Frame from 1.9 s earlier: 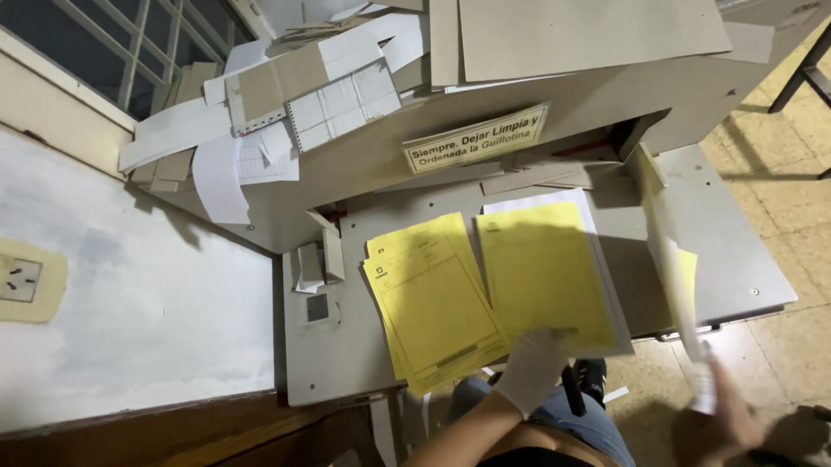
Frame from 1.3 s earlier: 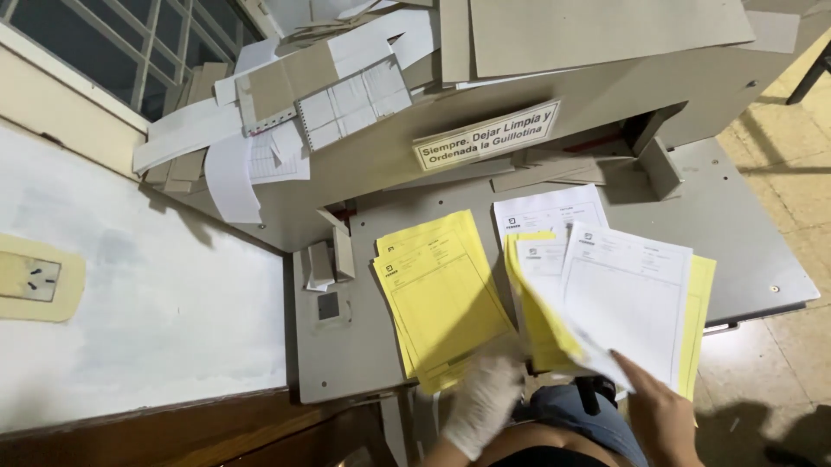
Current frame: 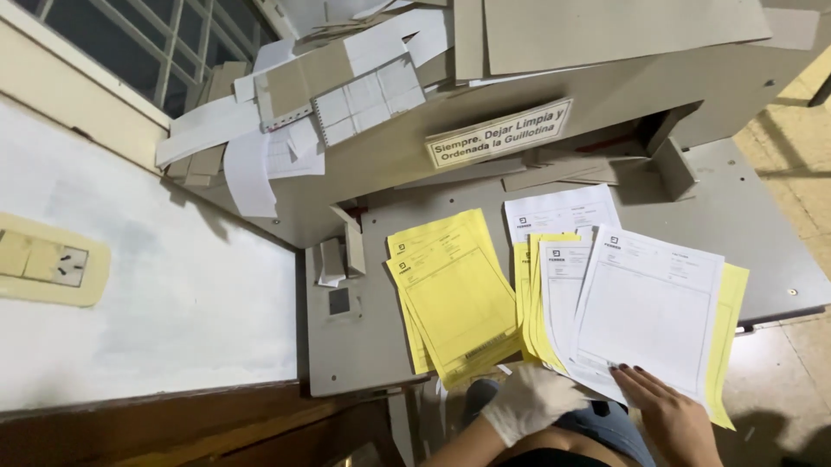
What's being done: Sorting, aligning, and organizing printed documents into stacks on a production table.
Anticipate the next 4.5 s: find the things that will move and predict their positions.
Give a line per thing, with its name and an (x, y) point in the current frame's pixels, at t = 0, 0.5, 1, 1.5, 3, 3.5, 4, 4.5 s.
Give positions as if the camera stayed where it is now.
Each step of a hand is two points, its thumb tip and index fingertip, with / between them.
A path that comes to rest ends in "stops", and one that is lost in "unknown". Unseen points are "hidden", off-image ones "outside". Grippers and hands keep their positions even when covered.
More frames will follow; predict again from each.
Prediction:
bundle of collated white and yellow forms: (608, 311) (655, 290) (727, 286) (765, 282) (609, 301) (610, 291) (626, 277) (752, 254)
yellow printed form: (458, 301) (470, 302) (465, 287) (528, 259) hidden hidden hidden hidden
yellow printed form: hidden hidden hidden hidden (449, 289) (449, 289) (457, 290) (515, 266)
left hand: (588, 395)/(580, 405) (468, 354)/(481, 341) (471, 353)/(476, 341) (564, 327)/(578, 307) (564, 356)/(545, 369) (554, 313)/(551, 308) (489, 372)/(470, 326) (540, 333)/(545, 312)
right hand: (649, 399)/(615, 368) (714, 369)/(711, 369) (767, 379)/(756, 407) (785, 381)/(781, 377) (630, 371)/(610, 353) (630, 339)/(628, 325) (709, 321)/(712, 314) (811, 340)/(814, 337)

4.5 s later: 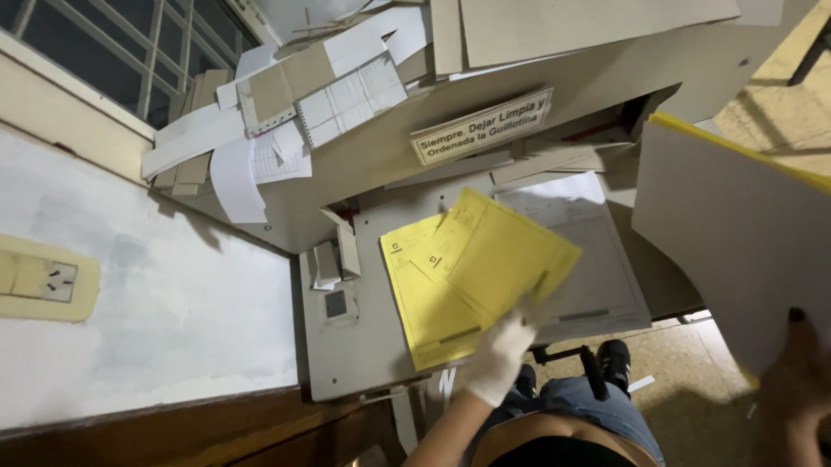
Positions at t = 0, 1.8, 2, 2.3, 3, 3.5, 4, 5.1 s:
bundle of collated white and yellow forms: (740, 233) hidden hidden hidden (596, 288) (603, 279) (714, 240) (576, 287)
yellow printed form: hidden (431, 304) (423, 287) (531, 258) hidden hidden hidden hidden
yellow printed form: hidden hidden hidden hidden (449, 295) (450, 288) (509, 272) hidden
left hand: (538, 323)/(542, 302) (447, 376)/(448, 337) (474, 359)/(456, 305) (563, 342)/(573, 280) (586, 357)/(577, 346) (451, 369)/(466, 321) (538, 330)/(558, 295) (570, 347)/(570, 341)

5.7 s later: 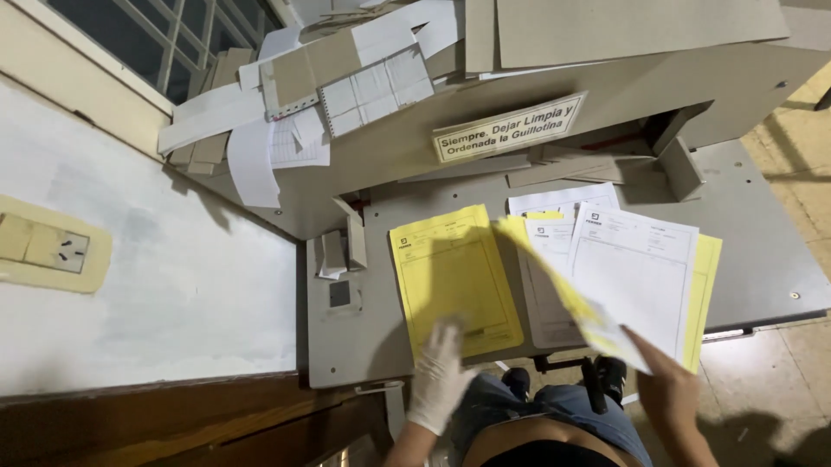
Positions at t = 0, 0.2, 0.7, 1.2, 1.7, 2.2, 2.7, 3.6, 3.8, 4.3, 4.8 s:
bundle of collated white and yellow forms: (591, 292) (656, 244) (710, 251) (783, 260) (599, 310) (605, 310) (726, 258) (748, 268) (759, 275) (745, 297) (606, 310)
yellow printed form: (454, 285) (454, 287) (438, 297) (557, 251) hidden hidden hidden hidden hidden hidden hidden
yellow printed form: hidden hidden hidden hidden (449, 291) (449, 291) (458, 286) (447, 309) (481, 275) (579, 288) hidden
left hand: (485, 370)/(468, 321) (433, 361)/(438, 370) (447, 349)/(457, 320) (584, 351)/(584, 305) (586, 376)/(586, 345) (552, 389)/(556, 376) (444, 352)/(460, 308) (432, 352)/(461, 306) (498, 340)/(516, 305) (582, 356)/(590, 343) (588, 373)/(589, 357)
right hand: (647, 356)/(627, 333) (727, 336)/(720, 355) unknown

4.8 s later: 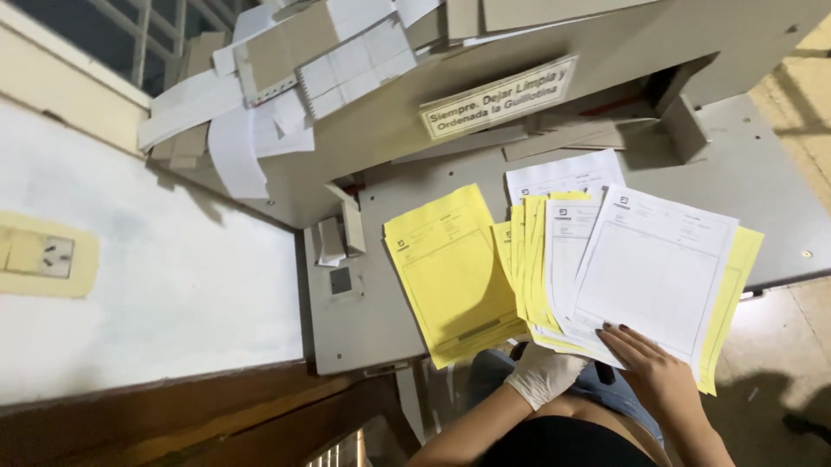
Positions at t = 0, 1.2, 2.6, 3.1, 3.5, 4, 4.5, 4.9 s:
bundle of collated white and yellow forms: (610, 279) (762, 238) (644, 246) (718, 239) (760, 240) (778, 230) (631, 267) (634, 264)
yellow printed form: (454, 275) (503, 254) hidden hidden hidden hidden hidden hidden
yellow printed form: hidden hidden (463, 274) (483, 287) (481, 275) (582, 236) hidden hidden
left hand: (593, 343)/(594, 327) (531, 309)/(556, 283) (467, 343)/(470, 338) (514, 337)/(515, 338) (525, 319)/(523, 289) (594, 319)/(605, 297) (636, 332)/(621, 308) (617, 342)/(624, 322)
right hand: (618, 364)/(600, 332) (792, 334)/(804, 332) (711, 327)/(712, 331) (755, 327)/(758, 339) (783, 334)/(797, 341) (807, 336)/(809, 349) (664, 346)/(638, 320) (633, 354)/(619, 323)

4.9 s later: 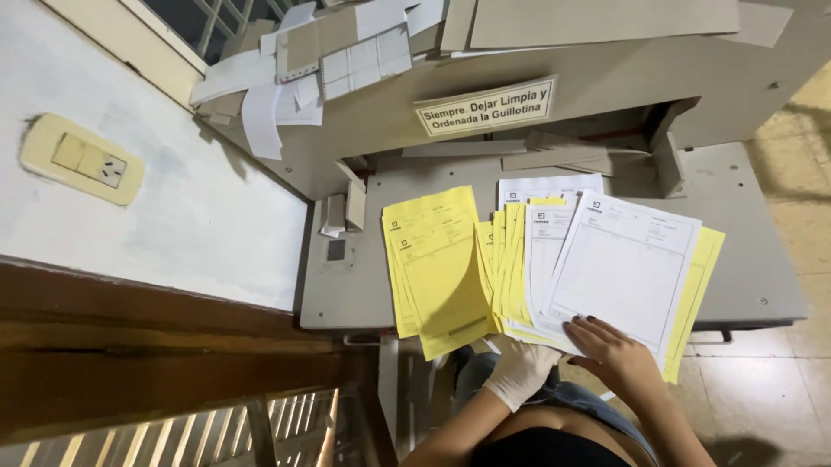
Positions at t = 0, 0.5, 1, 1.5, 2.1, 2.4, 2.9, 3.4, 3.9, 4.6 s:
bundle of collated white and yellow forms: (584, 275) (589, 271) (715, 230) (617, 250) (563, 278) (565, 275) (620, 244) (631, 247) (696, 234) (679, 239)
yellow printed form: (444, 283) (445, 264) (511, 245) (540, 256) hidden hidden hidden hidden hidden hidden
yellow printed form: hidden hidden (428, 261) (428, 261) (428, 261) (434, 255) (433, 271) (423, 258) (543, 246) (536, 260)
left hand: (551, 338)/(561, 322) (449, 336)/(443, 311) (524, 305)/(552, 277) (543, 314)/(552, 310) (556, 355)/(554, 347) (463, 332)/(442, 301) (437, 339)/(436, 340) (464, 298)/(466, 292) (546, 322)/(560, 294) (533, 324)/(528, 330)
right hand: (572, 359)/(563, 327) (626, 334)/(603, 315) (734, 321)/(729, 333) (670, 316)/(663, 305) (597, 354)/(566, 331) (629, 337)/(609, 320) (679, 315)/(689, 351) (686, 321)/(688, 351) (732, 337)/(719, 369) (728, 325)/(715, 332)

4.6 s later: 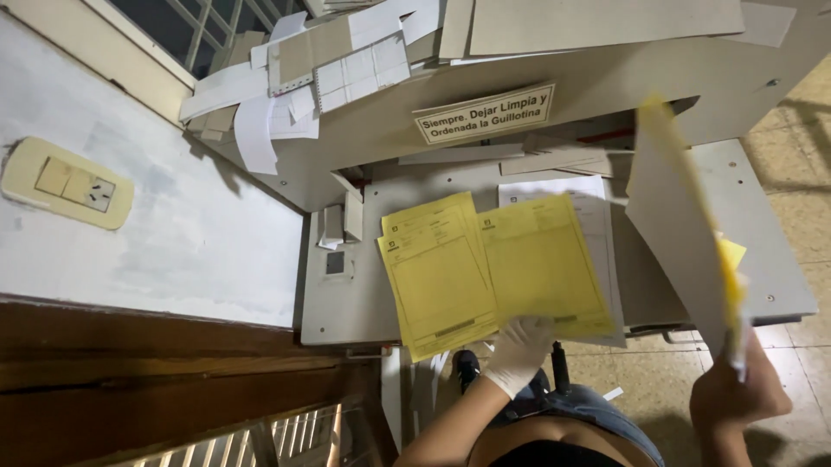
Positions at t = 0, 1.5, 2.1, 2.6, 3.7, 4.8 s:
bundle of collated white and yellow forms: (686, 240) (703, 232) (570, 293) (581, 281) (725, 239) (640, 248)
yellow printed form: (439, 285) (528, 235) hidden hidden hidden hidden
yellow printed form: hidden (434, 271) (434, 271) (440, 269) (440, 272) (554, 273)
left hand: (542, 331)/(538, 338) (546, 331)/(550, 281) (571, 341)/(579, 333) (467, 335)/(444, 303) (442, 326)/(451, 284) (574, 326)/(586, 325)
right hand: (741, 325)/(728, 333) (745, 326)/(733, 353) (610, 371)/(586, 348) (658, 338)/(634, 320) (756, 333)/(767, 333) (698, 322)/(693, 329)

